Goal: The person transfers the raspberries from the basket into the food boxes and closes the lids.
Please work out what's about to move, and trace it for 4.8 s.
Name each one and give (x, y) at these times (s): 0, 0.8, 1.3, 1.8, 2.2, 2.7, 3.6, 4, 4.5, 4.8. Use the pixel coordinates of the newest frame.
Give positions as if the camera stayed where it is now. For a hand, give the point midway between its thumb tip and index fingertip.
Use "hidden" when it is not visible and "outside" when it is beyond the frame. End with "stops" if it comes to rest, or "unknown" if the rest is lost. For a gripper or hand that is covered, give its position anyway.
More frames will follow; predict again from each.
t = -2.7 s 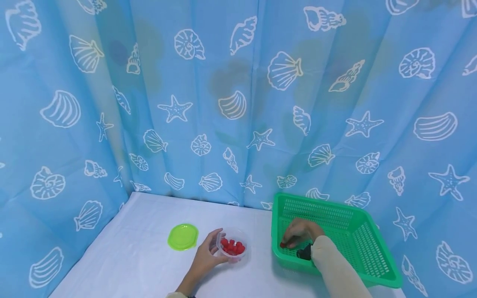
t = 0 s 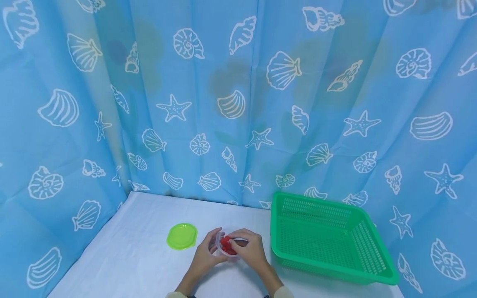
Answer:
lime green lid: (182, 236) (182, 236) (182, 236) (182, 236) (183, 243) (180, 250) (179, 250) (177, 247) (185, 227) (189, 227)
left hand: (231, 236) (231, 236) (201, 220) (175, 221) (174, 223) (175, 227) (176, 225) (175, 222) (183, 208) (188, 210)
right hand: (233, 233) (234, 233) (212, 227) (194, 241) (195, 242) (200, 243) (195, 244) (193, 235) (195, 222) (197, 221)

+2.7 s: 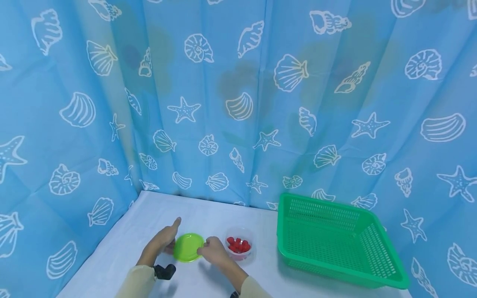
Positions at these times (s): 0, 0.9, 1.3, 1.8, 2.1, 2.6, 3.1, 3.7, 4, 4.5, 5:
lime green lid: (189, 248) (187, 247) (186, 244) (194, 224) (198, 225) (212, 230) (233, 224) (236, 230) (237, 233) (238, 238) (238, 239)
left hand: (183, 225) (184, 224) (183, 221) (192, 207) (196, 210) (215, 210) (224, 217) (229, 217) (230, 220) (231, 221) (226, 221)
right hand: (208, 242) (202, 243) (201, 233) (203, 221) (205, 220) (227, 212) (250, 212) (252, 217) (254, 226) (259, 229) (259, 231)

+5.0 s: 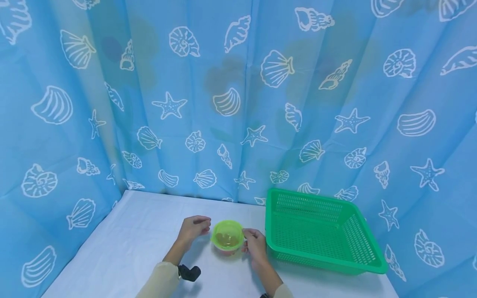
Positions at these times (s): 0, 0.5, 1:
lime green lid: (227, 235) (224, 227) (221, 223)
clear round food box with raspberries: (227, 243) (225, 235) (222, 230)
right hand: (248, 227) (243, 221) (240, 218)

